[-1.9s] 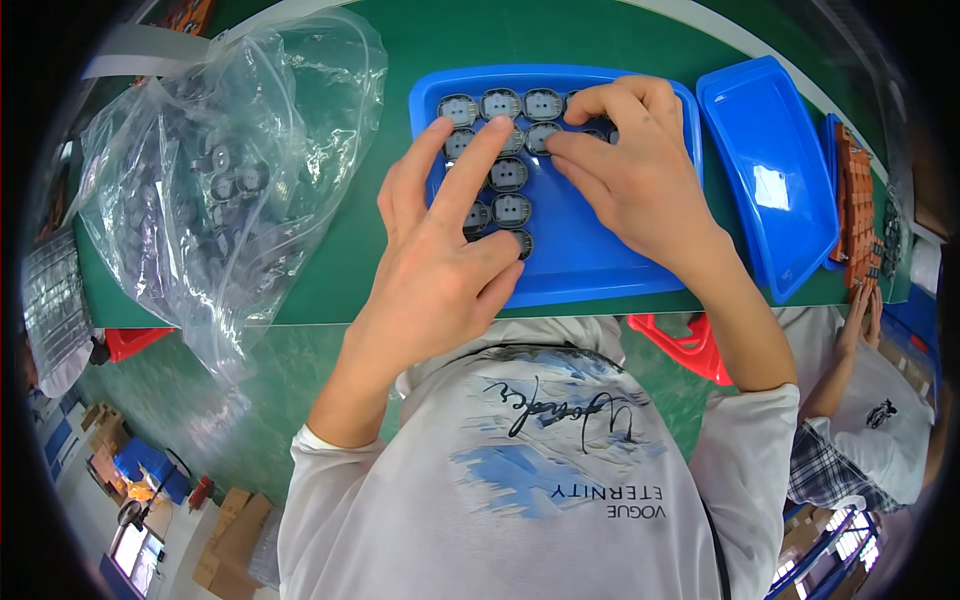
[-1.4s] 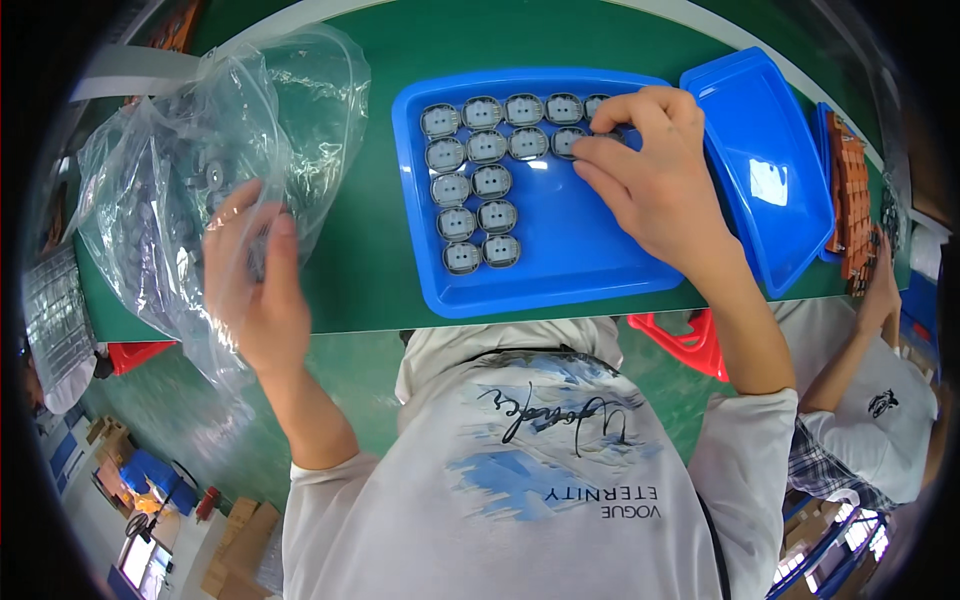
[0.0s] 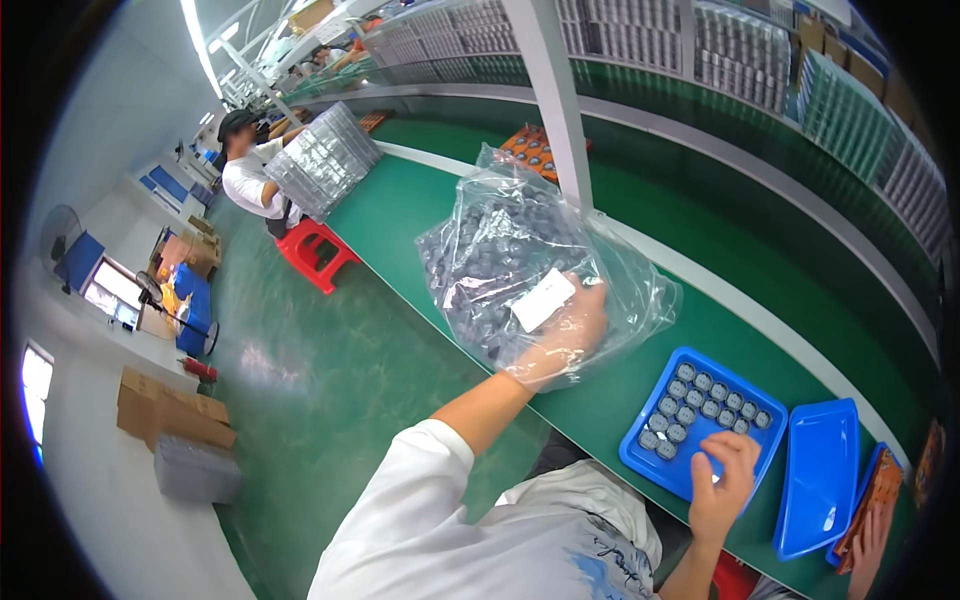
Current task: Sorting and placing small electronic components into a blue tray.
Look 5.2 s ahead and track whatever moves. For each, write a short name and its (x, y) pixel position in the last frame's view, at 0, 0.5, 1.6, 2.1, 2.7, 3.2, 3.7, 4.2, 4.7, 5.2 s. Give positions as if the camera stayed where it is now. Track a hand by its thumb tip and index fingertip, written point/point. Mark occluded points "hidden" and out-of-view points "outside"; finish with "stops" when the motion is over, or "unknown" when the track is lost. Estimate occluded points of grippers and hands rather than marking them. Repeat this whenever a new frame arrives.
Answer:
clear plastic bag of components: (528, 273) (526, 267) (571, 312) (558, 287) (543, 256) (556, 270) (561, 284) stops
gray oval component: hidden hidden hidden hidden hidden hidden hidden (700, 483) (696, 470) (692, 458)
left hand: (596, 314)/(597, 287) (615, 300)/(614, 278) (597, 388)/(610, 334) (594, 331)/(598, 285) (580, 294)/(585, 257) (579, 325)/(578, 289) (609, 362)/(617, 321) (690, 476)/(707, 469) (683, 472)/(694, 465) (678, 467)/(701, 468)
right hand: (697, 461)/(706, 452) (701, 427)/(679, 410) (641, 343)/(606, 318) (608, 425)/(593, 405) (712, 484)/(715, 463) (704, 478)/(707, 453) (746, 476)/(740, 454) (729, 483)/(743, 459) (723, 493)/(741, 470) (727, 485)/(739, 466)

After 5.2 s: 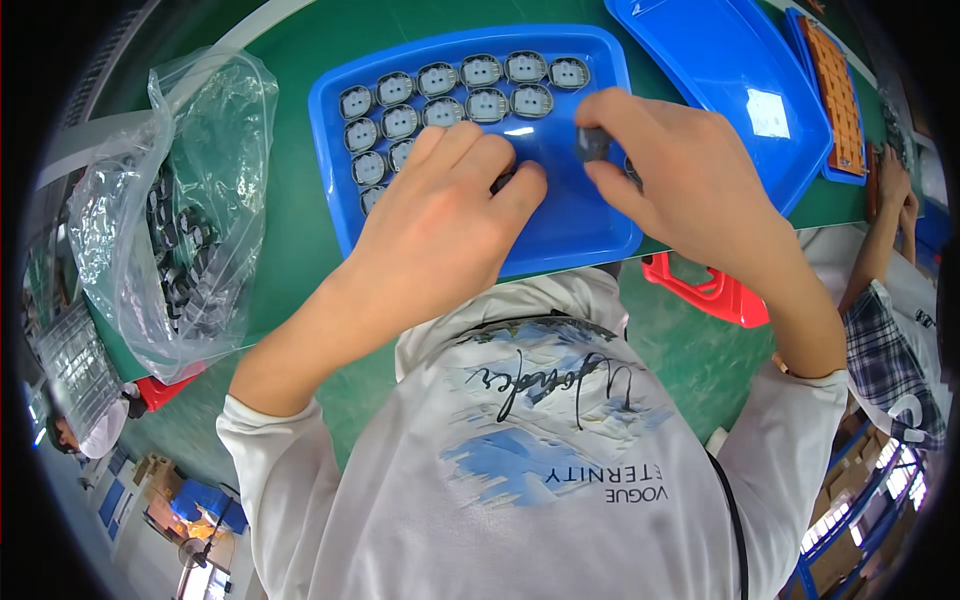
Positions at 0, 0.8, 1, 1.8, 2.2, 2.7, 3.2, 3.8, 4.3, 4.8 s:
red plastic stool: hidden hidden hidden hidden hidden (373, 358) (493, 247) (500, 247) (406, 332) (484, 315)
gray oval component: (594, 142) (578, 108) (577, 100) (594, 104) stops
gray oval component: (502, 180) hidden hidden (458, 160) (455, 146) hidden hidden hidden hidden (466, 149)
gray oval component: hidden hidden hidden (673, 206) (664, 169) (717, 116) (334, 255) (397, 370) hidden hidden
left hand: (497, 209)/(530, 181) (468, 210)/(496, 182) (469, 211)/(497, 179) (438, 180)/(462, 149) (440, 167)/(463, 124) (289, 457)/(287, 451) (522, 312)/(547, 302) (536, 307)/(565, 299) (314, 332)/(316, 322) (181, 345)/(173, 352)
right hand: (600, 167)/(591, 130) (592, 136)/(602, 122) (587, 128)/(598, 113) (651, 214)/(656, 176) (662, 187)/(668, 174) (754, 139)/(750, 119) (315, 294)/(287, 197) (420, 387)/(368, 316) (593, 316)/(565, 290) (631, 256)/(625, 261)

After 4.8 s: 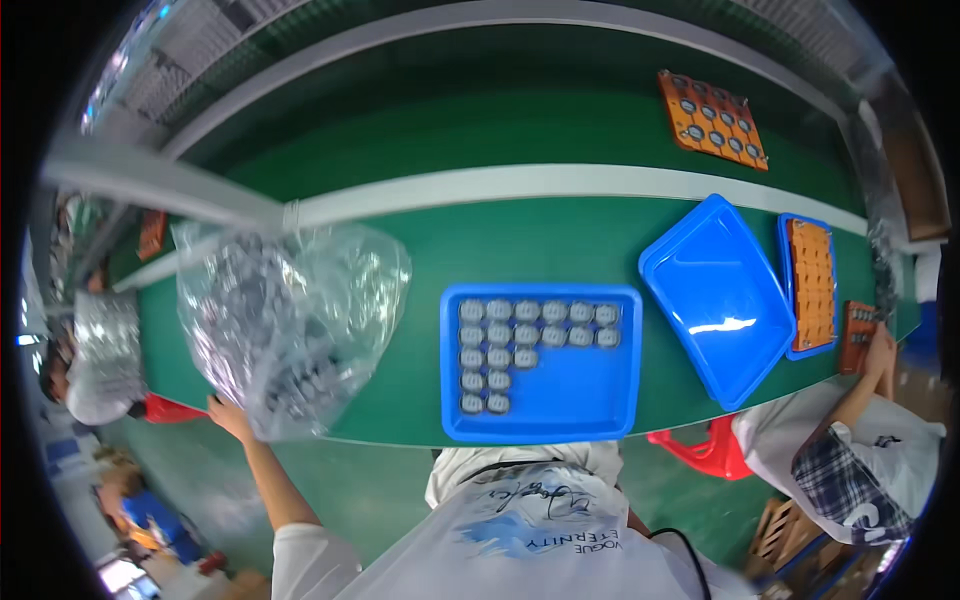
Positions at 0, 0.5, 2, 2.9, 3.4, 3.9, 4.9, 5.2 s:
red plastic stool: (494, 456) (535, 453) (537, 403) hidden hidden hidden hidden hidden
gray oval component: hidden hidden hidden (554, 389) (521, 363) stops
gray oval component: hidden hidden hidden hidden hidden (590, 362) (549, 357) (541, 345)
right hand: (627, 417)/(622, 421) (587, 442)/(586, 447) (573, 424)/(576, 432) (570, 391)/(573, 375) (530, 376)/(549, 366) (562, 377)/(571, 342) (555, 374)/(562, 344) (553, 363)/(561, 338)

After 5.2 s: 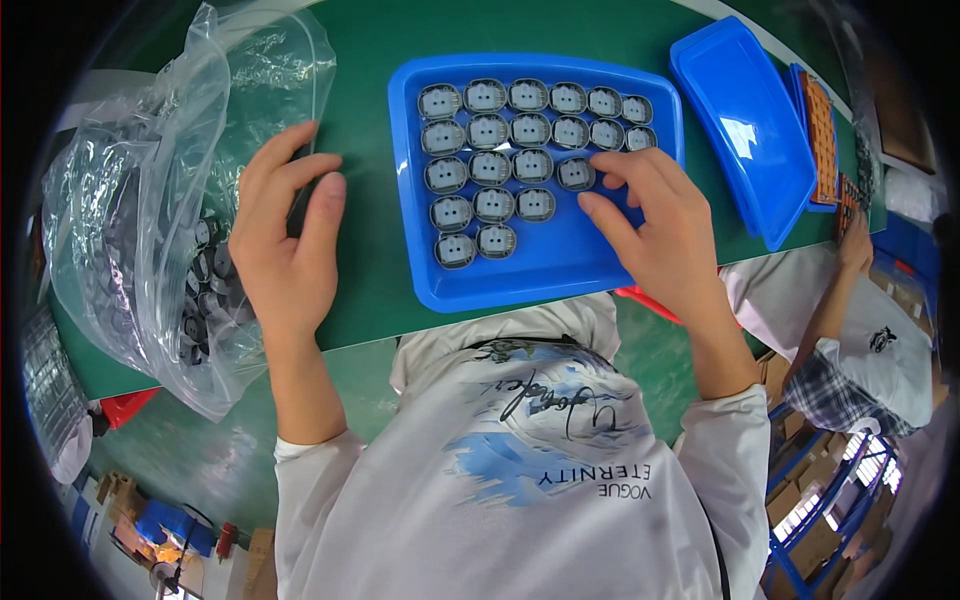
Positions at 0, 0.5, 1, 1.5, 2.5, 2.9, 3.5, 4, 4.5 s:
clear plastic bag of components: (177, 222) (154, 197) (156, 210) (175, 202) (165, 276) (119, 228) (106, 266) (135, 249) (135, 249)
gray oval component: hidden hidden hidden hidden (430, 139) (470, 132) (470, 132) (470, 132) (483, 128)
gray oval component: hidden hidden hidden hidden hidden hidden (516, 60) (636, 208) (603, 230)
left hand: (334, 179)/(328, 161) (204, 202)/(192, 175) (190, 214)/(176, 185) (258, 184)/(232, 165) (394, 213)/(353, 175) (70, 163)/(70, 157) (145, 243)/(116, 229) (378, 186)/(363, 144) (457, 145)/(492, 100)
right hand: (587, 199)/(601, 163) (650, 171)/(665, 140) (633, 156)/(652, 134) (625, 155)/(653, 129) (459, 151)/(415, 162) (592, 129)/(585, 99) (522, 61)/(516, 54) (627, 217)/(633, 192) (607, 251)/(603, 214)

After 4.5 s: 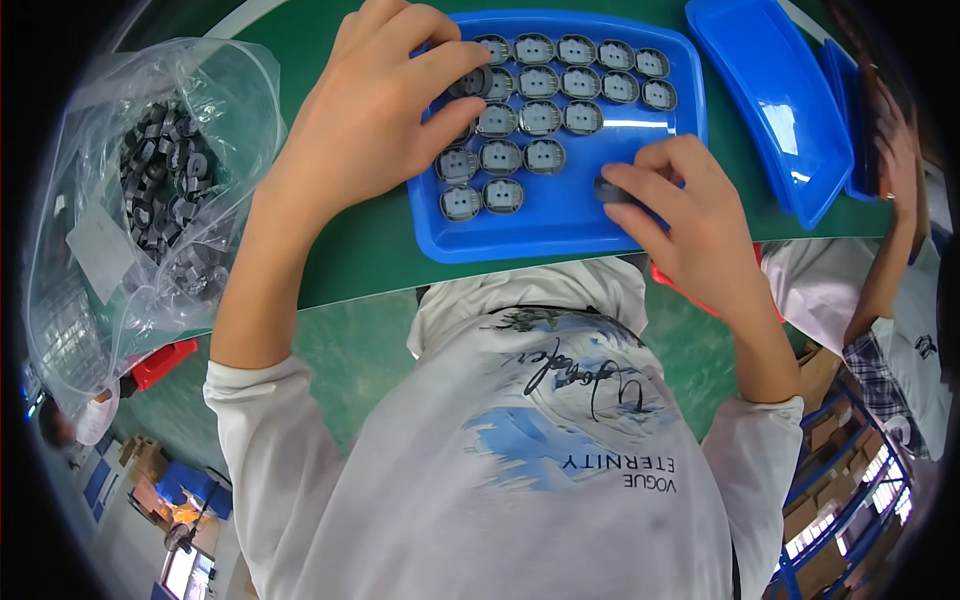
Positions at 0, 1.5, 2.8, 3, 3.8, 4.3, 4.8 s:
gray oval component: (614, 189) (612, 183) (542, 187) stops
left hand: (455, 102)/(484, 56) (443, 87)/(432, 76) (357, 210)/(361, 157) (364, 207)/(364, 165) (374, 197)/(362, 159) stops
right hand: (621, 213)/(613, 172) (623, 211)/(626, 179) (573, 203)/(562, 179) (546, 156)/(537, 130) (465, 117)/(463, 95) (530, 145)/(532, 121) (526, 145)/(522, 125)

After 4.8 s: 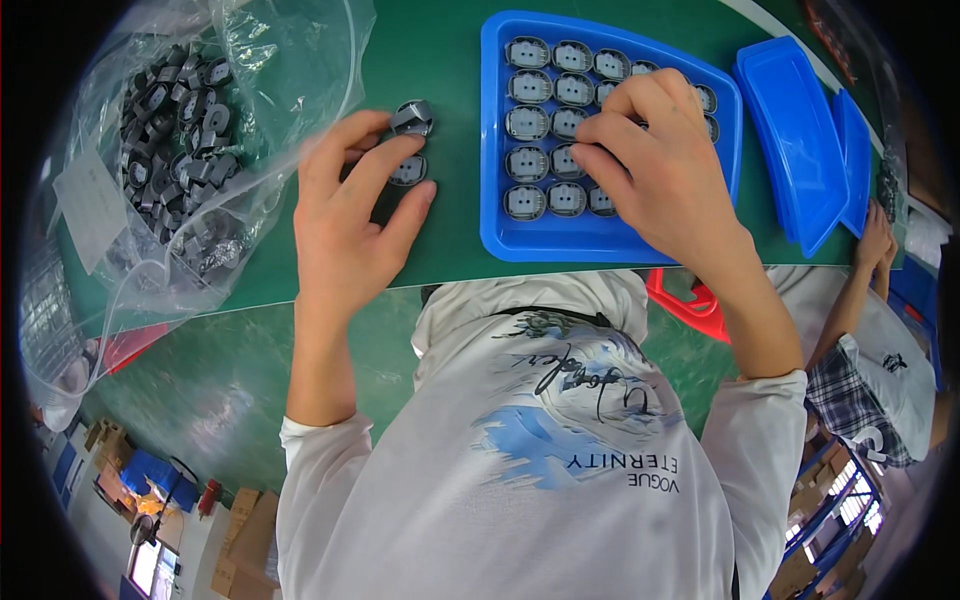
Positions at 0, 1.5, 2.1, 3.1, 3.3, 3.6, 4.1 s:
gray oval component: (411, 118) (408, 178) (616, 168) stops
gray oval component: (408, 169) hidden hidden (638, 222) (638, 218) (640, 211) (625, 202)
gray oval component: hidden (661, 187) (733, 189) (674, 184) (687, 178) (676, 163) (672, 150)
left hand: (418, 188)/(417, 144) (419, 203)/(429, 164) (613, 190)/(629, 181) (625, 217)/(648, 204) (614, 213)/(632, 199) (618, 223)/(641, 208) (603, 222)/(623, 202)
right hand: (585, 155)/(588, 137) (672, 201)/(671, 177) (739, 187)/(742, 156) (685, 182)/(679, 164) (690, 184)/(700, 165) (677, 183)/(689, 164) (676, 174)/(676, 155)

